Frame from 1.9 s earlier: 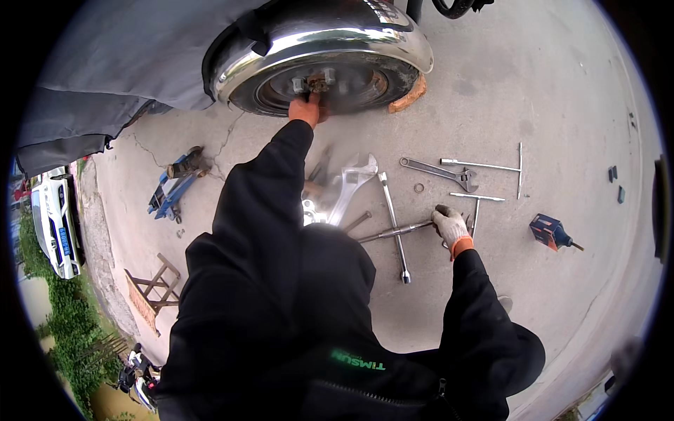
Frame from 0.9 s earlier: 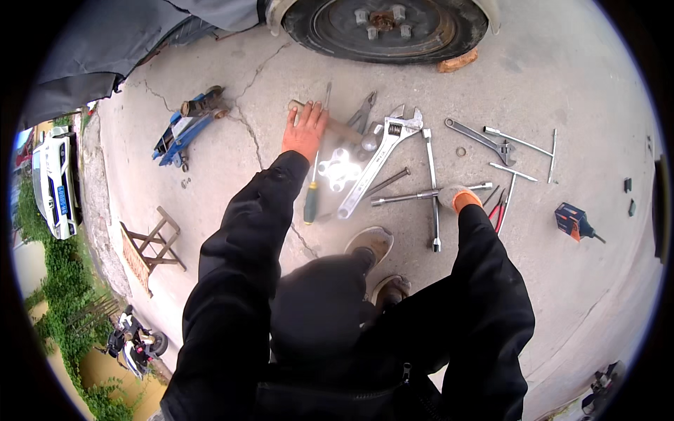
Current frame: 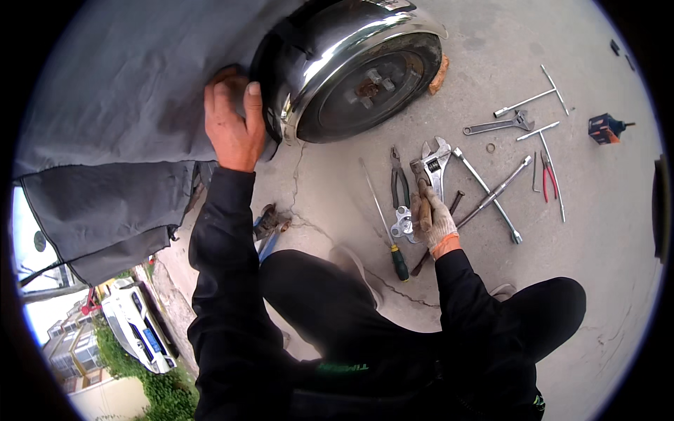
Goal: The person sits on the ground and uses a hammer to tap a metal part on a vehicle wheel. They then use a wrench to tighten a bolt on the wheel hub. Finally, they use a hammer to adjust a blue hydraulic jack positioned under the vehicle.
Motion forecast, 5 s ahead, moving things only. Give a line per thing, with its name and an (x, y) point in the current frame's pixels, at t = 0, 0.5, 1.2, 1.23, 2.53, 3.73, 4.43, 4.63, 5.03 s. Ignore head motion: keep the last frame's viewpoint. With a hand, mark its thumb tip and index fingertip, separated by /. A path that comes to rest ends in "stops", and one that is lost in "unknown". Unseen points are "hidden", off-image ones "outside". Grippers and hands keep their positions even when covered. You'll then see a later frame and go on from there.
wooden-handled ball-peen hammer: (421, 189) (406, 198) (371, 155) (374, 153) (428, 187) (376, 139) (386, 146) (479, 269) (390, 136)
left hand: (255, 84)/(244, 82) (339, 85)/(312, 33) (331, 63)/(309, 22) (331, 61)/(309, 20) (336, 63)/(317, 19) (335, 61)/(318, 19) (337, 57)/(320, 15) (325, 59)/(306, 18) (341, 55)/(321, 13)
right hand: (428, 188)/(424, 187) (412, 190)/(405, 195) (374, 166)/(348, 171) (378, 167)/(351, 171) (420, 205)/(410, 184) (378, 165)/(358, 161) (376, 162)/(357, 163) (466, 272)/(450, 260) (377, 158)/(358, 159)

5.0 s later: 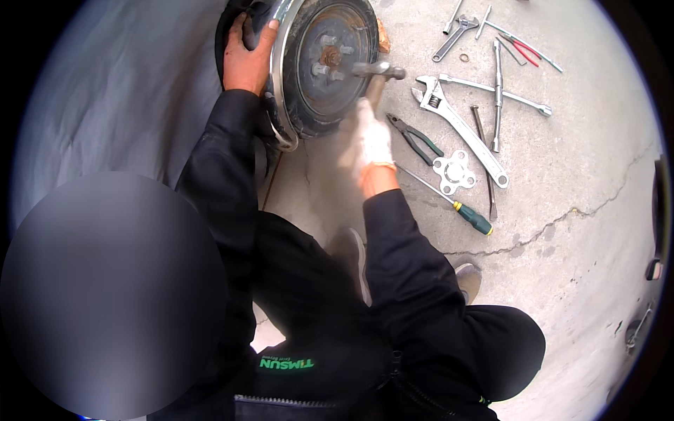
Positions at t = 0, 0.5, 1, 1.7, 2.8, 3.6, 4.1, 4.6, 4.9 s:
wooden-handled ball-peen hammer: (372, 95) (349, 98) (537, 157) (352, 100) (531, 126) stops
large silver adjustable wrench: (463, 128) (463, 128) (463, 128) (463, 128) (463, 128) (458, 77) (393, 113) (368, 123) (359, 128)
left hand: (278, 22)/(242, 13) (273, 27)/(241, 20) (275, 28)/(241, 21) (272, 25)/(237, 18) (256, 34)/(223, 36) (273, 44)/(245, 35) (251, 41)/(230, 31) (371, 137)/(343, 133) (378, 137)/(378, 146)
right hand: (375, 109)/(358, 124) (392, 107)/(386, 120) (530, 144)/(507, 124) (403, 115)/(381, 120) outside (441, 74)/(439, 69) (364, 87)/(372, 100) (344, 81)/(336, 96) (344, 80)/(333, 85)

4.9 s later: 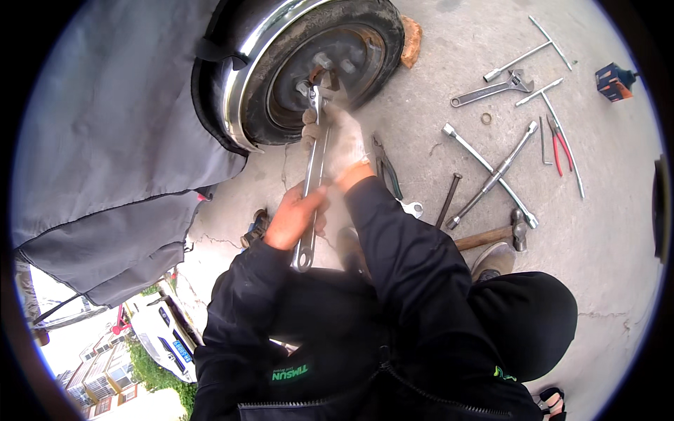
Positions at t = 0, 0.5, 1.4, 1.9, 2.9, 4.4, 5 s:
large silver adjustable wrench: (315, 168) (333, 170) (377, 156) (371, 160) (354, 164) stops
left hand: (324, 187)/(330, 184) (344, 179)/(355, 183) (399, 173)/(406, 176) (373, 159)/(390, 167) (353, 157)/(368, 167) (359, 155)/(371, 157) (354, 155)/(368, 161)
right hand: (331, 105)/(316, 108) (333, 101)/(321, 113) (344, 107)/(353, 106) (347, 115)/(351, 120) (329, 103)/(332, 118) (337, 100)/(334, 106) (338, 103)/(332, 111)

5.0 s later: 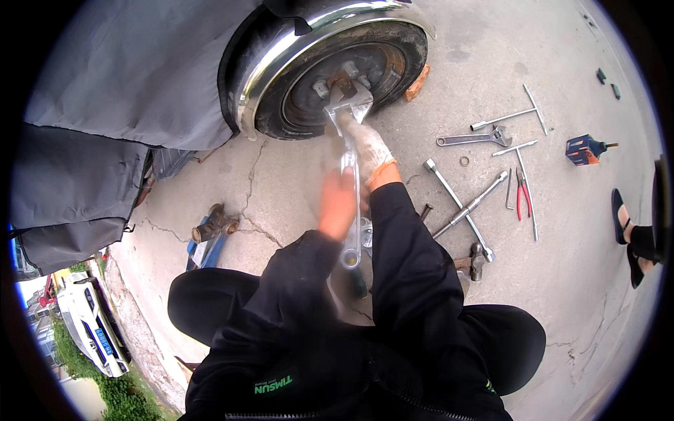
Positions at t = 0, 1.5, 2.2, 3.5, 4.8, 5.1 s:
large silver adjustable wrench: (351, 171) (350, 168) (359, 170) (431, 157) (394, 158) (394, 158)
left hand: (348, 163)/(356, 172) (347, 167)/(353, 173) (345, 168)/(352, 173) (366, 105)/(379, 101) (299, 81)/(249, 29) (291, 85)/(246, 31)
right hand: (347, 110)/(336, 116) (346, 108)/(334, 120) (336, 118)/(340, 118) (419, 169)/(433, 165) (352, 72)/(334, 83) (332, 90)/(356, 81)

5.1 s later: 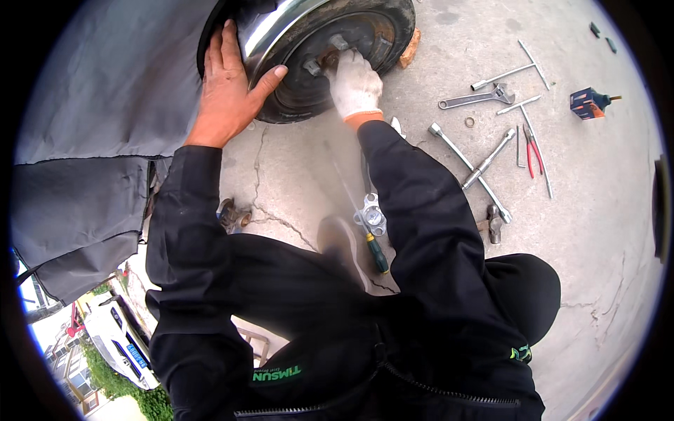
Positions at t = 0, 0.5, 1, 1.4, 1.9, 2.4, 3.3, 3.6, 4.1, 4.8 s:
rusty hub nut: (331, 60) (334, 58) (336, 57) (331, 59) (335, 61) (326, 66) (329, 58) (343, 55) (333, 56) (332, 56)
left hand: (284, 71)/(227, 25) (285, 70)/(231, 21) (290, 72)/(236, 19) (280, 74)/(226, 24) (272, 83)/(225, 31) (273, 85)/(225, 34) (278, 76)/(227, 21) (288, 64)/(239, 7) (276, 77)/(232, 19) (274, 79)/(230, 21)
right hand: (327, 70)/(350, 58) (342, 51)/(334, 65) (337, 51)/(343, 57) (343, 55)/(326, 70) (341, 54)/(318, 66) (329, 73)/(341, 69) (339, 57)/(340, 62) (364, 36)/(347, 40) (336, 51)/(342, 69) (329, 59)/(338, 66)

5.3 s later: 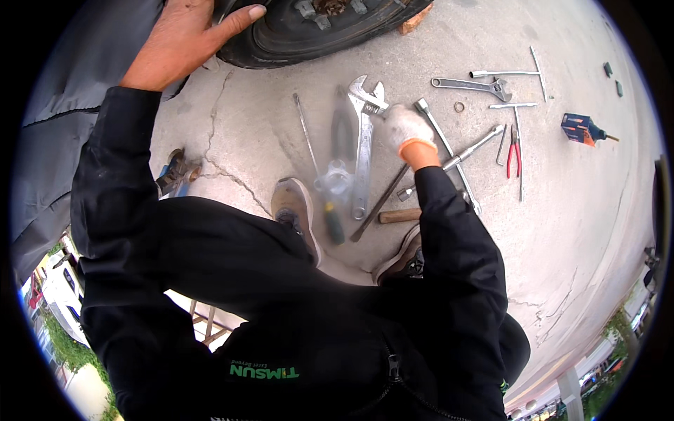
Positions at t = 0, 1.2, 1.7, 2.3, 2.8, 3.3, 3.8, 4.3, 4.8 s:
large silver adjustable wrench: (364, 147) (328, 136) (314, 116) (318, 120) (315, 120) (323, 120) (326, 116) (408, 86) (392, 132)
left hand: (257, 9)/outside (333, 37)/(324, 45) (306, 26)/(309, 34) (312, 19)/(312, 28) (311, 16)/(312, 29) (309, 18)/(311, 29) (308, 24)/(311, 34) (308, 15)/(322, 22) (367, 83)/(366, 91)
right hand: (377, 116)/(396, 116) (337, 111)/(334, 96) (338, 36)/(314, 49) (339, 35)/(320, 41) (337, 33)/(316, 40) (339, 27)/(317, 43) (332, 32)/(314, 51) (356, 37)/(364, 21) (385, 123)/(403, 109)

